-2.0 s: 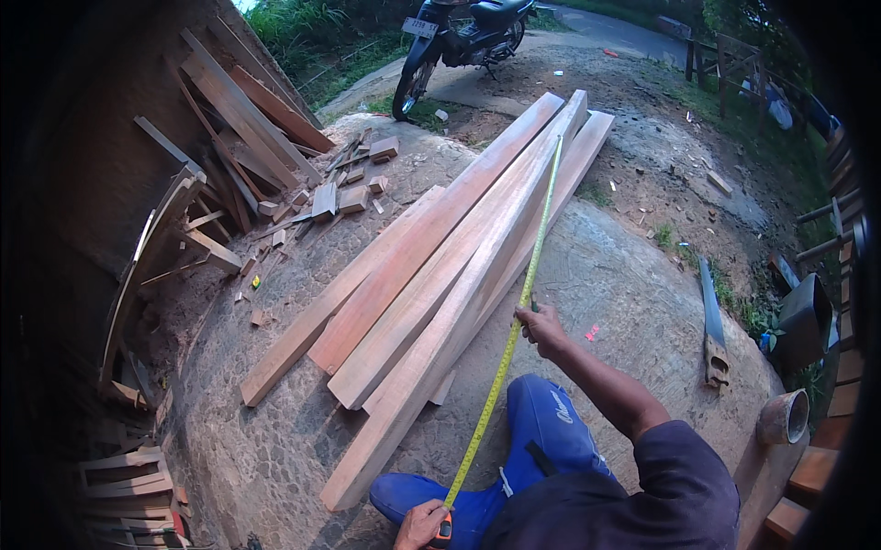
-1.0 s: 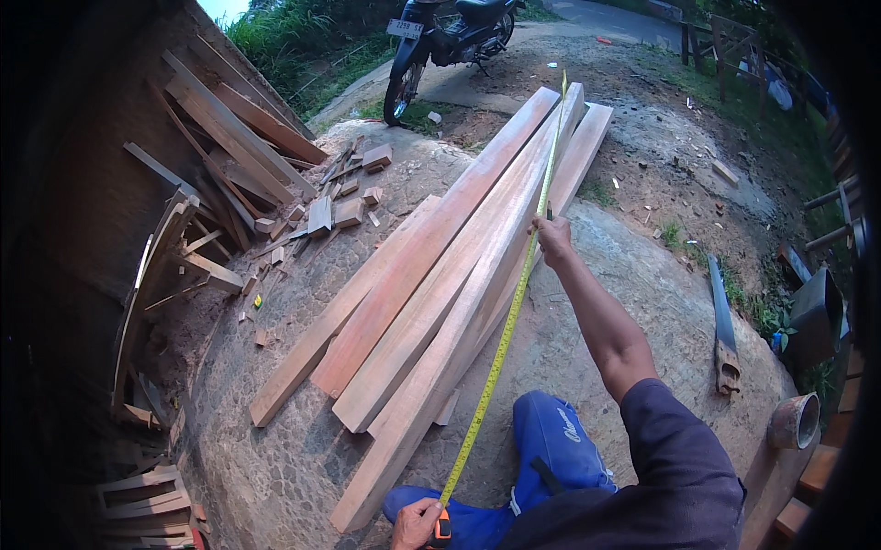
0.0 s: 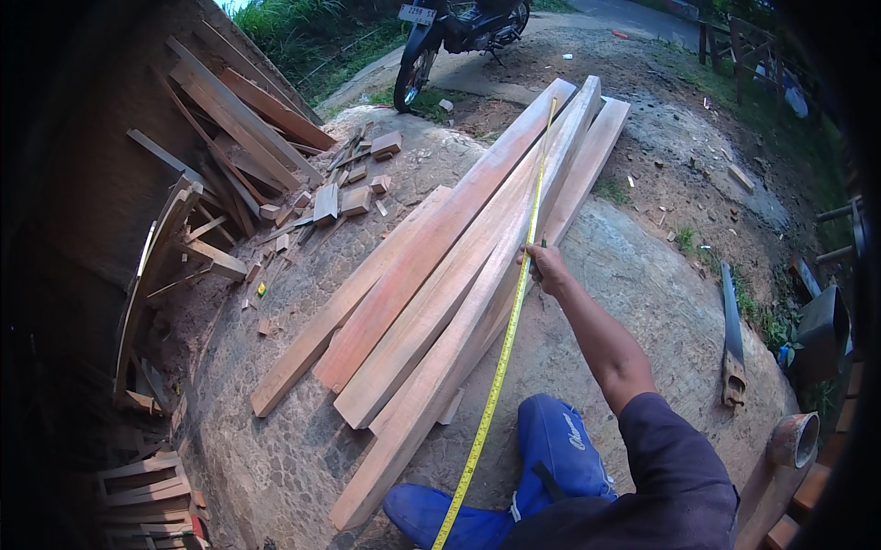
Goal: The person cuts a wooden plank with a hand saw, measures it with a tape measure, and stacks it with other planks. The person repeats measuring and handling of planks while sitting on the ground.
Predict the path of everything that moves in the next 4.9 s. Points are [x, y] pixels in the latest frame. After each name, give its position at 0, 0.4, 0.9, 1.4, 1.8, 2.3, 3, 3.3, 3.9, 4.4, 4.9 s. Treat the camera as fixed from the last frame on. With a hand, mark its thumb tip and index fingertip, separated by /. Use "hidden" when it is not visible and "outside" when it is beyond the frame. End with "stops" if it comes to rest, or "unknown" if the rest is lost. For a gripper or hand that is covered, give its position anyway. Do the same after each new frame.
orange and black tape measure: [438, 546] [441, 542] [447, 527] [442, 514] [428, 513] [382, 506] [366, 517] [369, 514] [368, 516] outside outside
green carpenter's pencil: [544, 245] [546, 228] [569, 197] [576, 194] [571, 214] [424, 399] [344, 481] [357, 470] [359, 474] hidden hidden
left hand: outside [439, 546]/outside [447, 510]/[451, 521] [446, 490]/[449, 503] [427, 486]/[431, 490] [373, 483]/[373, 483] [365, 494]/[364, 490] [365, 494]/[363, 492] [366, 494]/[364, 493] [393, 538]/[397, 541] outside
right hand: [526, 246]/[522, 249] [537, 229]/[530, 240] [559, 199]/[554, 203] [566, 198]/[563, 205] [563, 217]/[565, 217] [455, 381]/[449, 358] [372, 446]/[377, 446] [381, 441]/[386, 441] [373, 444]/[381, 443] [487, 394]/[473, 405] [583, 316]/[572, 321]

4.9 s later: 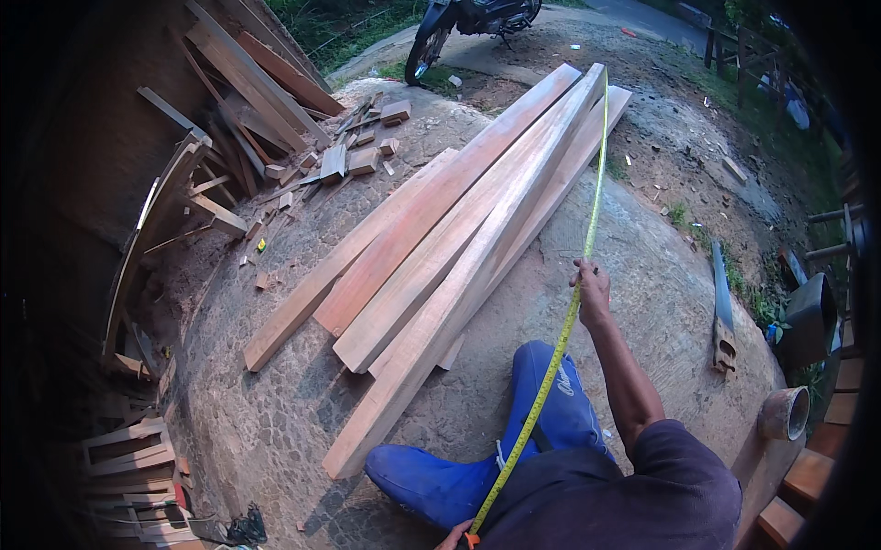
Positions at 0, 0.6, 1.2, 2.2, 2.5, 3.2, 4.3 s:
orange and black tape measure: [468, 542] [450, 522] [496, 441] [624, 349] [644, 367] stops
hand saw with wooden handle: [723, 311] [723, 311] [723, 311] [723, 311] [723, 311] [724, 310] [544, 273]
long pale wooden plank: [476, 269] [476, 269] [476, 269] [476, 269] [485, 246] [494, 244] [484, 258]
left hand: [478, 544]/[478, 528] [469, 531]/[457, 504] [516, 445]/[487, 422] [411, 414]/[371, 387] [373, 446]/[332, 422] [378, 451]/[349, 432] [393, 410]/[362, 399]
right hand: [584, 257]/[574, 264] [600, 266]/[593, 269] [529, 348]/[523, 361] [617, 350]/[622, 343] [666, 373]/[681, 354] [690, 368]/[710, 346] [553, 357]/[566, 335]

